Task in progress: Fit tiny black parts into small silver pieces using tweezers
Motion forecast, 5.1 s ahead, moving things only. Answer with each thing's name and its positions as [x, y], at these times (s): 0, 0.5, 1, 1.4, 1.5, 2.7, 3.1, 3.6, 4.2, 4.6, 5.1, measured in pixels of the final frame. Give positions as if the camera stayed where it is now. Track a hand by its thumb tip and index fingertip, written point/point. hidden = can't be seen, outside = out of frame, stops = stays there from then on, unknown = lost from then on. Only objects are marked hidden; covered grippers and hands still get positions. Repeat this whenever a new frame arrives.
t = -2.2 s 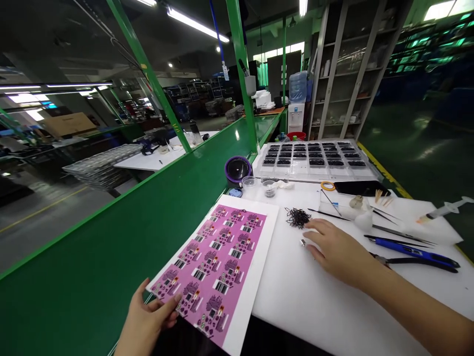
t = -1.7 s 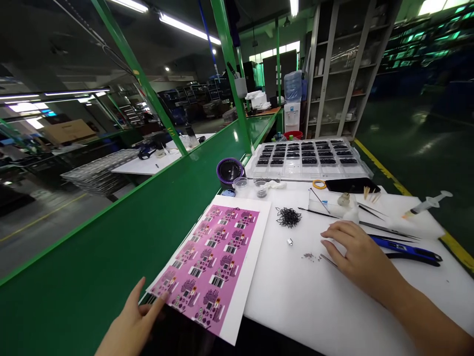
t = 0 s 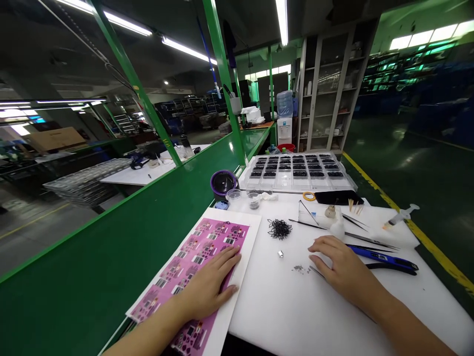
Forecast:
pink printed sheets with white backing: [194, 280] [194, 280] [194, 280] [194, 280] [194, 280] [194, 280] [194, 280] [213, 252] stops
long steel tweezers: [323, 277] [323, 277] [323, 277] [323, 277] [323, 277] [325, 234] [326, 241] [325, 247] [325, 250] [330, 239] [310, 234]
small silver piece: [281, 254] [281, 254] [281, 254] [281, 254] [281, 254] [282, 247] [275, 253] [247, 283] [251, 276] [298, 249] [295, 253]
left hand: [234, 286]/[242, 256] [237, 280]/[245, 252] [245, 267]/[247, 244] [249, 262]/[248, 243] [262, 258]/[263, 242] [280, 248]/[279, 251] [275, 257]/[274, 258] [247, 286]/[248, 288] [253, 276]/[253, 281] [302, 253]/[299, 254] [294, 254]/[298, 255]
right hand: [314, 255]/[308, 253] [313, 254]/[308, 254] [317, 253]/[315, 261] [319, 258]/[318, 263] [326, 261]/[330, 271] [328, 262]/[324, 263] [326, 264]/[325, 269] [325, 265]/[326, 272] [322, 266]/[325, 274] [321, 255]/[316, 258] [310, 262]/[309, 261]

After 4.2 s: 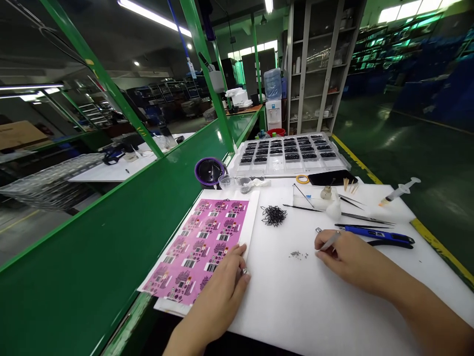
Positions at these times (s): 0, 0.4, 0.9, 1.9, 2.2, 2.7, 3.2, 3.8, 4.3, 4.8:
long steel tweezers: [330, 241] [337, 235] [322, 238] [320, 241] [317, 241] [319, 239] [318, 238] [317, 238] [317, 239] [327, 245]
small silver piece: [244, 272] [293, 237] [291, 243] [292, 246] [289, 247] [289, 248] [286, 246] [287, 249] stops
left hand: [246, 272]/[246, 275] [298, 241]/[294, 242] [290, 242]/[294, 243] [292, 246]/[295, 246] [290, 247]/[293, 247] [289, 248]/[292, 249] [289, 247]/[290, 249] [290, 249]/[289, 252] [290, 250]/[292, 254] [290, 250]/[298, 257]
right hand: [320, 251]/[323, 260] [318, 241]/[313, 245] [307, 248]/[305, 248] [307, 249]/[305, 248] [308, 249]/[305, 249] [307, 249]/[305, 248] [307, 247]/[305, 247] [306, 247]/[304, 247] [305, 247]/[303, 248] [305, 253]/[302, 249]

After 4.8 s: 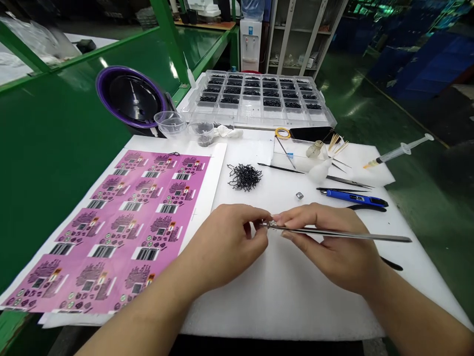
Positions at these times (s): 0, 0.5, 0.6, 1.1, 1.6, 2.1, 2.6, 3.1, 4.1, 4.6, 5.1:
long steel tweezers: [337, 233] [334, 236] [334, 236] [330, 237] [340, 249] [292, 207] [294, 209] [294, 209] [316, 212] [316, 214] [329, 231]
small silver piece: [263, 224] [264, 225] [264, 226] [265, 228] [269, 228] [248, 205] [248, 205] [251, 207] [262, 220] [262, 221] [266, 225]
left hand: [266, 229]/[275, 235] [263, 232]/[266, 241] [264, 232]/[266, 243] [264, 230]/[268, 243] [267, 228]/[282, 232] [252, 207]/[259, 210] [251, 210]/[258, 207] [259, 210]/[261, 208] [268, 224]/[276, 219] [268, 224]/[277, 219] [264, 225]/[277, 225]
right hand: [287, 234]/[286, 230] [285, 234]/[283, 232] [285, 234]/[283, 232] [286, 237]/[282, 233] [288, 244]/[283, 242] [275, 214]/[273, 213] [274, 216]/[270, 215] [273, 216]/[270, 215] [279, 222]/[278, 218] [278, 222]/[277, 217] [282, 230]/[284, 226]

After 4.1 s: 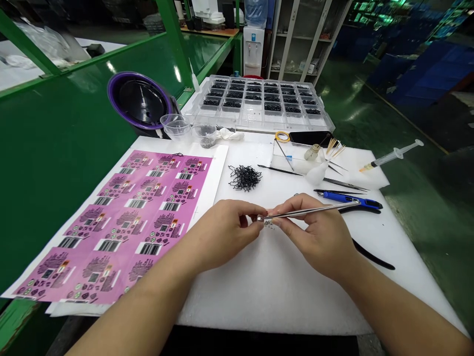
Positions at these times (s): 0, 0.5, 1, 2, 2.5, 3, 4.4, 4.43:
long steel tweezers: [311, 211] [311, 213] [322, 228] [301, 208] [301, 208] [307, 218] [325, 203] [321, 203]
left hand: [266, 222]/[274, 218] [266, 222]/[274, 218] [262, 223]/[275, 224] [261, 218]/[268, 216] [264, 219]/[269, 218] [267, 226]/[268, 227] [259, 216]/[272, 221] [260, 216]/[272, 221]
right hand: [277, 220]/[276, 216] [275, 220]/[274, 215] [279, 228]/[280, 223] [280, 217]/[280, 216] [281, 217]/[281, 217] [278, 225]/[279, 221] [286, 212]/[289, 207] [286, 213]/[288, 208]

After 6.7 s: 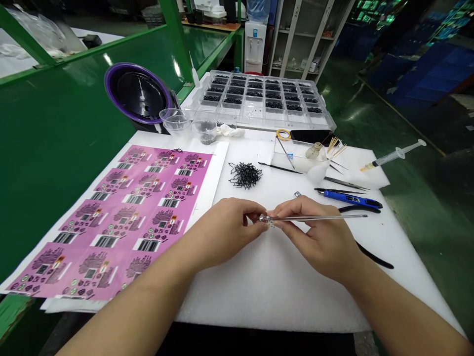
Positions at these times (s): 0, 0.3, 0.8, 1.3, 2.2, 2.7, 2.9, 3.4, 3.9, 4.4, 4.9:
long steel tweezers: [315, 219] [315, 218] [314, 219] [323, 225] [304, 208] [303, 210] [304, 209] [327, 213] [321, 216] [322, 216] [329, 223]
left hand: [270, 222]/[268, 229] [272, 223]/[269, 231] [271, 221]/[269, 231] [268, 217]/[277, 222] [264, 218]/[269, 214] [265, 216]/[270, 213] [271, 218]/[269, 219] [276, 224]/[279, 220] [276, 225]/[278, 222] [276, 225]/[278, 223] [274, 222]/[288, 218]
right hand: [279, 224]/[276, 220] [279, 223]/[275, 218] [279, 223]/[275, 218] [279, 224]/[277, 218] [283, 218]/[281, 218] [283, 218]/[281, 218] [285, 217]/[282, 217] [286, 222]/[292, 218] [282, 224]/[288, 220] [283, 224]/[286, 220] [286, 224]/[293, 219]

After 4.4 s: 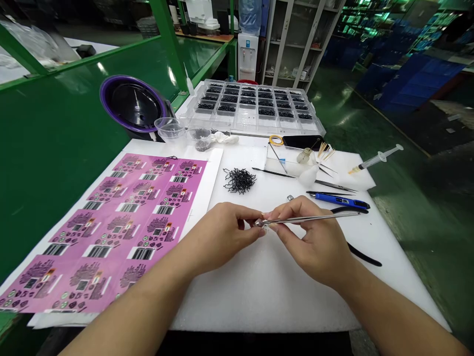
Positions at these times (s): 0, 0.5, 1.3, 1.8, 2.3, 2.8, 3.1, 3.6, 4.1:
long steel tweezers: [311, 219] [318, 224] [335, 232] [332, 234] [321, 229] [326, 219] [331, 233] [340, 192] hidden
small silver piece: [259, 222] [262, 221] [264, 222] [263, 222] [263, 225] [267, 230] [267, 231] [264, 226] [263, 223]
left hand: [269, 228]/[271, 226] [267, 225]/[280, 221] [268, 222]/[285, 220] [267, 221]/[284, 219] [266, 226]/[282, 224] [268, 232]/[285, 229] [269, 233]/[284, 235] [269, 225]/[278, 228] [268, 227]/[275, 221]
right hand: [275, 227]/[278, 223] [278, 227]/[285, 222] [284, 230]/[292, 224] [281, 231]/[289, 224] [282, 230]/[282, 227] [282, 230]/[282, 229] [280, 240]/[283, 239] [357, 195]/[335, 194] [291, 200]/[284, 200]

